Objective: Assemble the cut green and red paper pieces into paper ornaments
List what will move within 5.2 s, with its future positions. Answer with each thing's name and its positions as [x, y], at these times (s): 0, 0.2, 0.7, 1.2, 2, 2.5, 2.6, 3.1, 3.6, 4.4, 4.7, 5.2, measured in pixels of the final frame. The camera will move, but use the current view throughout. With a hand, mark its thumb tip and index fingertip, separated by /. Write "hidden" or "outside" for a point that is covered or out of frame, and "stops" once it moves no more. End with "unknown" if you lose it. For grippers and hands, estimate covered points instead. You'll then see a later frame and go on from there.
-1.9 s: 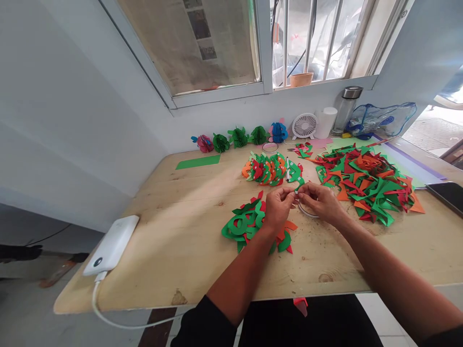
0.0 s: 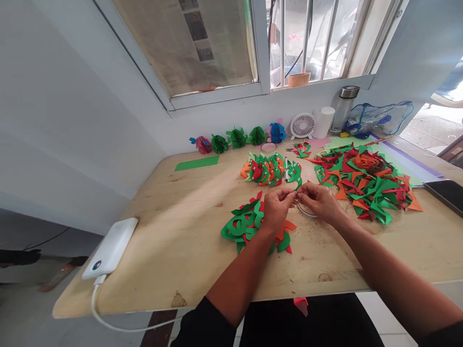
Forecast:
green paper cutout: [296, 183] [296, 182] [295, 184] [299, 184] [289, 186] [289, 186] [290, 187] [295, 195] [294, 200] [294, 205] stops
left hand: [297, 193]/[298, 194] [295, 194]/[297, 194] [292, 192]/[294, 193] [300, 192]/[298, 197] [295, 190]/[287, 186] [292, 190]/[286, 188] [293, 191]/[287, 188] [299, 194]/[296, 190] [296, 190]/[292, 190] [299, 194]/[295, 196] stops
right hand: [299, 195]/[300, 201] [298, 196]/[299, 200] [302, 190]/[301, 197] [301, 189]/[309, 200] [297, 195]/[301, 202] [296, 196]/[299, 202] [298, 193]/[299, 201] [301, 192]/[300, 201] [298, 195]/[298, 204] [313, 192]/[309, 193] [311, 193]/[309, 196] [309, 195]/[308, 196]

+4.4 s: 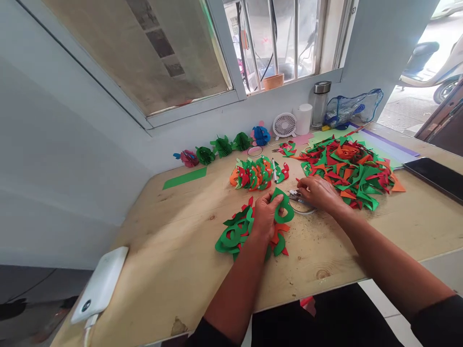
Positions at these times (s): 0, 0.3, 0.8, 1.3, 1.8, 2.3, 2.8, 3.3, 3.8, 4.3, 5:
green paper cutout: [283, 206] [283, 206] [283, 206] [282, 205] [284, 206] [287, 211] stops
left hand: [286, 195]/[283, 197] [286, 195]/[284, 198] [286, 195]/[284, 196] [285, 196]/[283, 196] [280, 196]/[278, 184] [286, 197]/[289, 196] [286, 197]/[290, 198] [287, 199]/[289, 205] stops
right hand: [302, 189]/[299, 190] [300, 190]/[299, 193] [299, 192]/[299, 194] [292, 191]/[295, 195] [290, 195]/[292, 196] stops

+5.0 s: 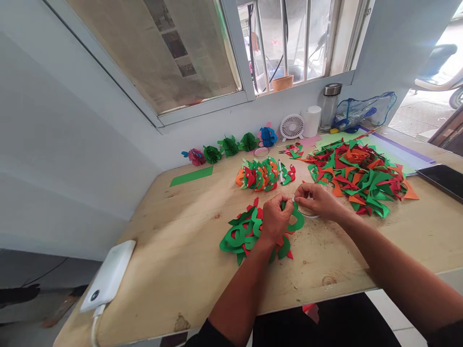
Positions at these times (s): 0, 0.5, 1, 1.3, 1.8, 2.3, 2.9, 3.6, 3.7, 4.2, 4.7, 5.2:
green paper cutout: [295, 217] [298, 217] [297, 213] [303, 214] [301, 211] [294, 209] [291, 209] [284, 207] stops
left hand: [293, 202]/[293, 208] [292, 202]/[293, 207] [289, 199]/[291, 202] [299, 203]/[299, 204] [300, 204]/[294, 194] [294, 199]/[282, 186] [291, 198]/[280, 186] [283, 196]/[272, 186] [282, 196]/[272, 186] [281, 196]/[271, 185] stops
right hand: [296, 199]/[298, 202] [296, 200]/[298, 201] [298, 192]/[299, 194] [297, 190]/[295, 187] [297, 192]/[296, 182] [295, 191]/[294, 183] [293, 194]/[292, 185] [289, 195]/[286, 196] stops

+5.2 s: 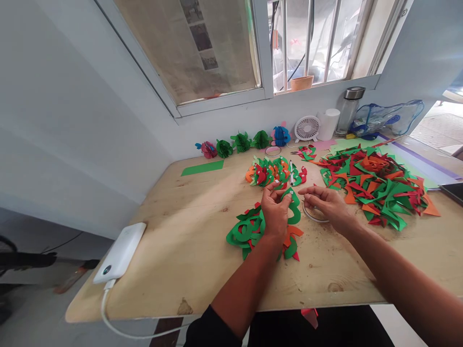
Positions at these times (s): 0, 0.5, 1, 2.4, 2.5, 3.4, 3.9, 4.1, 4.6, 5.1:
green paper cutout: [293, 205] [304, 211] [304, 207] [317, 212] [316, 212] [294, 199] stops
left hand: [292, 194]/[280, 184] [306, 201]/[293, 185] [307, 199]/[293, 185] [319, 213]/[319, 197] [320, 213]/[319, 196] [298, 197]/[292, 191] stops
right hand: [303, 197]/[298, 195] [303, 196]/[306, 200] [306, 194]/[312, 201] [315, 191]/[317, 195] [314, 191]/[318, 194] [315, 185]/[314, 191] [304, 195]/[303, 196] [302, 195]/[301, 197] stops

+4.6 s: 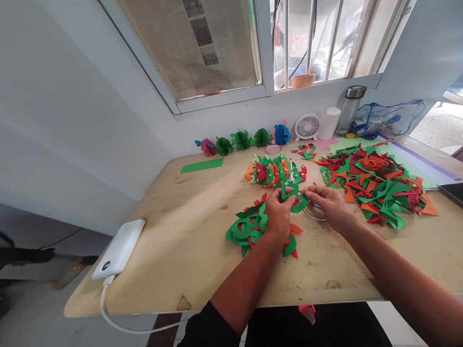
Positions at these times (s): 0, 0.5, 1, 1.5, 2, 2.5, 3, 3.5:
green paper cutout: [294, 197] [294, 197] [293, 196] [295, 196] [302, 195] [304, 197] [314, 205] [316, 199]
left hand: [298, 194]/[292, 191] [299, 194]/[290, 191] [297, 194]/[288, 189] [299, 194]/[289, 189] [296, 187]/[294, 187] [304, 195]/[300, 195] [319, 206]/[314, 209] [320, 208]/[313, 207]
right hand: [303, 192]/[301, 194] [303, 193]/[300, 196] [303, 194]/[298, 195] [308, 189]/[306, 192] [305, 192]/[308, 198] [308, 188]/[307, 198] [309, 188]/[313, 196] [317, 183]/[315, 190]

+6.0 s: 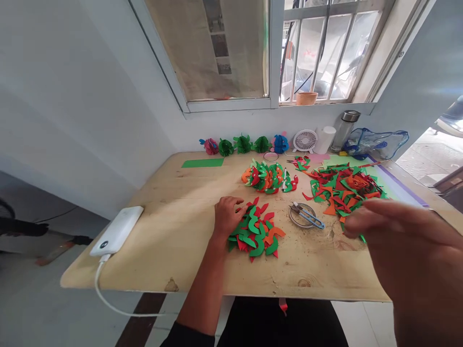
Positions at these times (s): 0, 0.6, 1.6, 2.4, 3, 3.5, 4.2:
green paper cutout: hidden [280, 203] [290, 202] [285, 197] stops
left hand: [247, 208]/[245, 206] [285, 200]/[284, 203] [295, 209]/[292, 202] [287, 200]/[283, 197] stops
right hand: [416, 279]/[388, 240] [299, 193]/[294, 197] [296, 192]/[291, 198] [298, 202]/[296, 203] [299, 203]/[298, 205] [300, 201]/[299, 203] [300, 200]/[300, 202]

